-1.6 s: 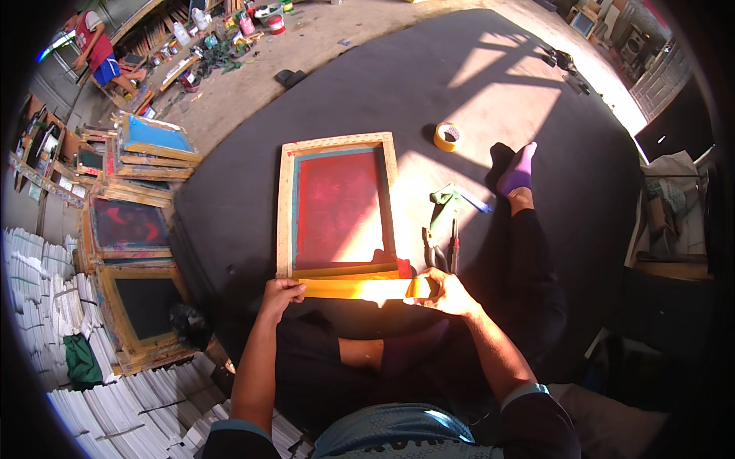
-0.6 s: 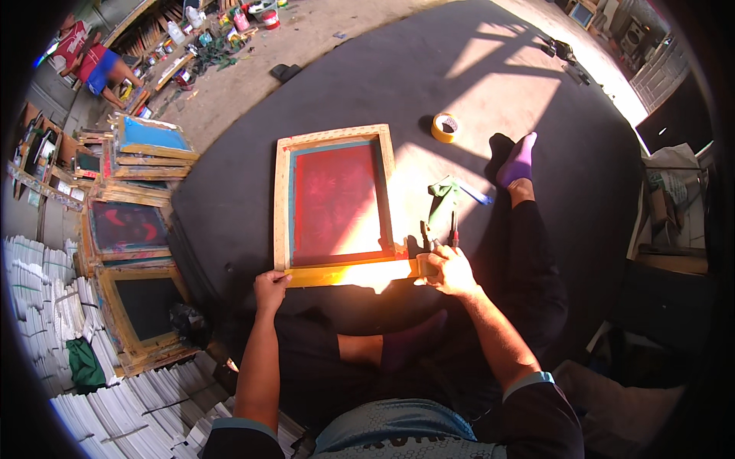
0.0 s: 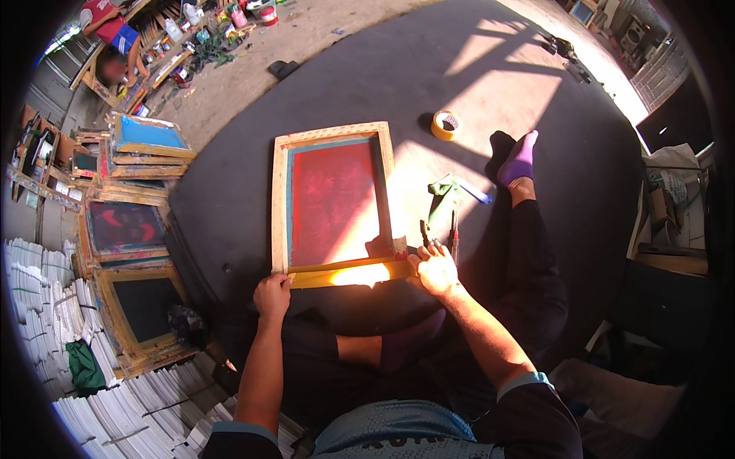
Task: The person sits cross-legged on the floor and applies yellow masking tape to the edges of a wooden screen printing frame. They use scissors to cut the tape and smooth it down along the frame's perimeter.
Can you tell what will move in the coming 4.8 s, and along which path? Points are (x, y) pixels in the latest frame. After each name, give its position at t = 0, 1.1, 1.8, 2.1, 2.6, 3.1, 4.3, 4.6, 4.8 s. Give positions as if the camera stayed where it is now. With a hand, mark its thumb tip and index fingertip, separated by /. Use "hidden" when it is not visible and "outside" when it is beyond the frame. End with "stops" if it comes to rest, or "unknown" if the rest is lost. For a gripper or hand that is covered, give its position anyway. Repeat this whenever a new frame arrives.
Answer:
yellow tape roll: (419, 266) (429, 271) (429, 271) (429, 271) (429, 271) (429, 271) (423, 268) (431, 259) (470, 231)
blue utility knife: (474, 192) (474, 192) (474, 195) (458, 231) (406, 270) (405, 270) (419, 250) (437, 244) (469, 215)
left hand: (290, 280)/(284, 278) (291, 278)/(284, 277) (289, 279)/(284, 278) (289, 279)/(284, 278) (291, 276)/(286, 274) (292, 275)/(287, 274) (286, 270)/(283, 270) (280, 259)/(278, 260) (294, 256)/(291, 256)
right hand: (412, 277)/(414, 259) (445, 240)/(464, 238) (476, 210)/(481, 201) (462, 239)/(464, 226) (412, 287)/(415, 266) (410, 293)/(415, 272) (423, 254)/(434, 253) (441, 247)/(451, 249) (467, 220)/(478, 224)

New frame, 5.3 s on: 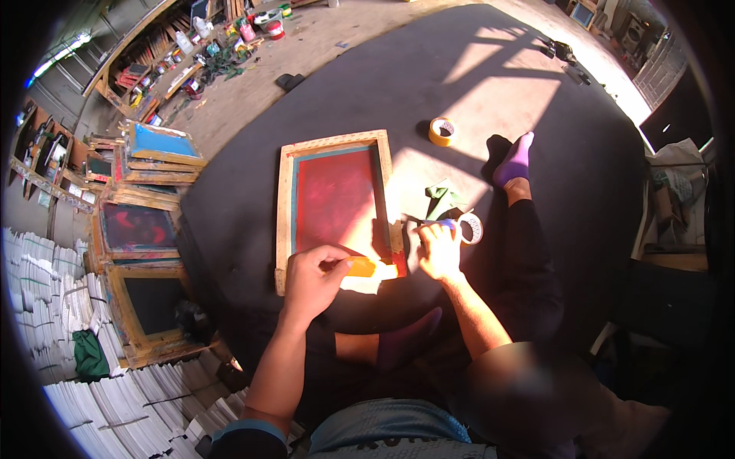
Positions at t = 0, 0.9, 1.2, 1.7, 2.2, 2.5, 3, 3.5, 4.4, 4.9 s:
strip of yellow tape: (361, 266) (382, 248) (342, 243) (318, 233) (309, 219) (323, 225) (341, 252) (353, 247) (341, 256) (339, 247)
blue utility knife: (448, 229) (441, 245) stops
left hand: (350, 260)/(349, 257) (346, 236)/(346, 233) (287, 215)/(286, 215) (279, 174)/(276, 171) (298, 194)/(295, 180) (319, 200)/(316, 190) (279, 180)/(282, 164) (357, 269)/(362, 264) (320, 225)/(328, 221) (322, 216)/(330, 213)
right hand: (427, 246)/(424, 231) (431, 265)/(422, 255) (408, 270)/(395, 260) (361, 294)/(360, 287) (355, 256)/(370, 227) (329, 226)/(340, 226) (348, 221)/(342, 227) (359, 186)/(360, 201) (363, 232)/(367, 242) (343, 244)/(347, 251)

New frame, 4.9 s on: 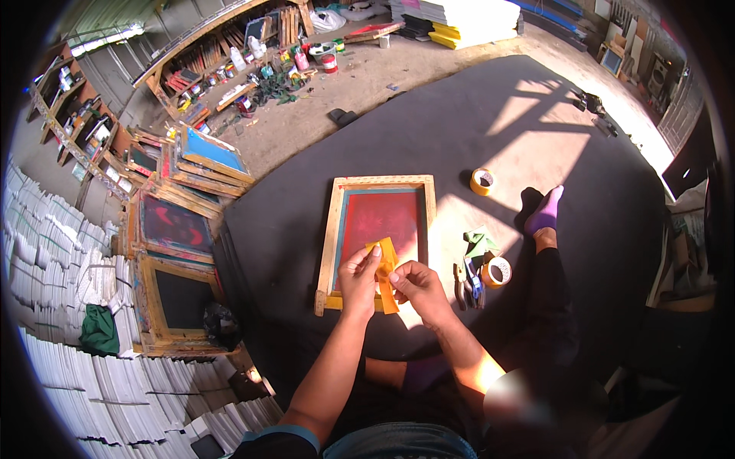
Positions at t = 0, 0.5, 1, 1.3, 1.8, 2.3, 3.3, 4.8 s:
strip of yellow tape: (387, 275) (389, 277) (389, 272) (388, 271) (393, 271) (384, 270) (386, 268) (399, 264)
left hand: (376, 247)/(382, 245) (377, 245)/(383, 251) (378, 243)/(385, 248) (376, 238)/(385, 243) (388, 239)/(393, 240) (376, 237)/(382, 239) (378, 234)/(381, 235) (388, 233)/(390, 234)
right hand: (392, 273)/(393, 280) (392, 277)/(394, 286) (403, 273)/(397, 279) (396, 281)/(392, 281) (397, 279)/(398, 285) (394, 283)/(390, 284) (392, 288)/(389, 291) (404, 292)/(406, 314)

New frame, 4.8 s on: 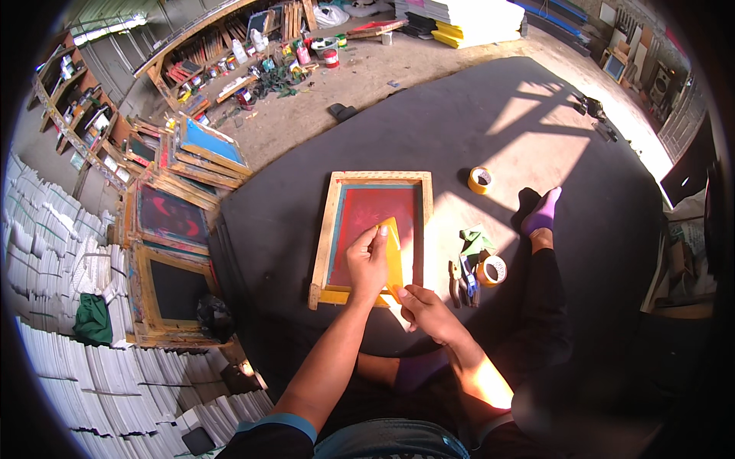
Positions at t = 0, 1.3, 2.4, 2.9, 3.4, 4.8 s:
strip of yellow tape: (394, 259) (411, 263) (390, 275) (378, 272) (358, 294) (370, 286)
left hand: (384, 228)/(386, 229) (370, 263)/(378, 282) (350, 294)/(348, 292) (327, 270)/(329, 275) (310, 278)/(311, 284) (321, 281)/(316, 271)
right hand: (398, 288)/(400, 310) (432, 238)/(439, 240) (443, 252)/(445, 250) (435, 265)/(436, 264) (412, 297)/(413, 294) (428, 287)/(433, 283)

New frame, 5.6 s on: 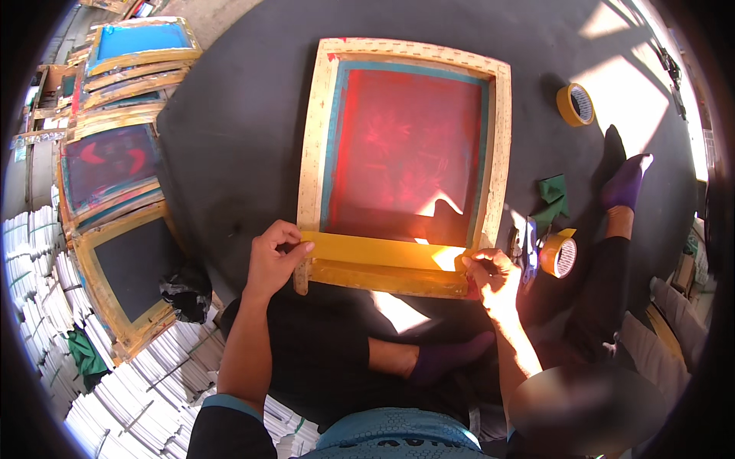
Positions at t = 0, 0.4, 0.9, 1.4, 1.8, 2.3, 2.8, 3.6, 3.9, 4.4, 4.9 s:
strip of yellow tape: (386, 252) (389, 246) (385, 265) (378, 288) (387, 296) (390, 298) (386, 301) (386, 306) (389, 310) (396, 340) (399, 313)
left hand: (309, 244)/(299, 240) (310, 242)/(308, 236) (308, 241)/(305, 234) (318, 249)/(319, 244) (317, 246)/(323, 242) (323, 240)/(326, 236) (321, 234)/(326, 230) (324, 235)/(322, 225) (326, 236)/(322, 225) (349, 277)/(348, 242) (332, 256)/(332, 242)
right hand: (469, 261)/(474, 259) (466, 260)/(467, 254) (472, 262)/(470, 255) (471, 269)/(466, 265) (468, 255)/(464, 252) (462, 242)/(455, 242) (455, 242)/(451, 242) (458, 240)/(455, 239) (467, 245)/(466, 241) (450, 275)/(452, 245) (456, 259)/(462, 256)

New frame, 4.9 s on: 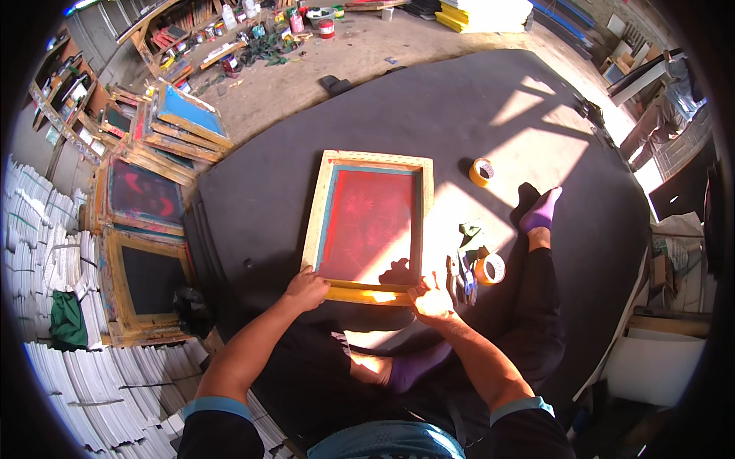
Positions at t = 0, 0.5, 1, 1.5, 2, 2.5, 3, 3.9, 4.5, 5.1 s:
wooden screen printing frame with red mesh: (370, 225) (369, 201) (368, 204) (368, 204) (368, 204) (368, 204) (368, 204) (368, 204) (368, 204) (370, 217)
strip of yellow tape: (367, 291) (376, 261) (370, 261) (370, 261) (370, 261) (370, 261) (370, 261) (370, 261) (370, 261) (386, 273)
dark-handled pliers: (452, 278) (452, 278) (452, 278) (452, 278) (452, 278) (452, 278) (452, 278) (447, 282) (440, 300) (434, 298)
left hand: (319, 301)/(320, 289) (336, 278)/(337, 263) (330, 300)/(333, 264) (383, 293)/(377, 261) (361, 294)/(339, 263) (353, 295)/(330, 264) (414, 290)/(416, 262) (387, 278)/(398, 267) (382, 276)/(398, 259) (396, 290)/(398, 271)
right hand: (414, 302)/(419, 300) (425, 266)/(422, 250) (423, 281)/(424, 255) (378, 287)/(385, 258) (398, 288)/(408, 261) (413, 288)/(422, 263) (442, 290)/(455, 272) (441, 294)/(457, 285) (439, 303)/(439, 302) (430, 299)/(429, 299)

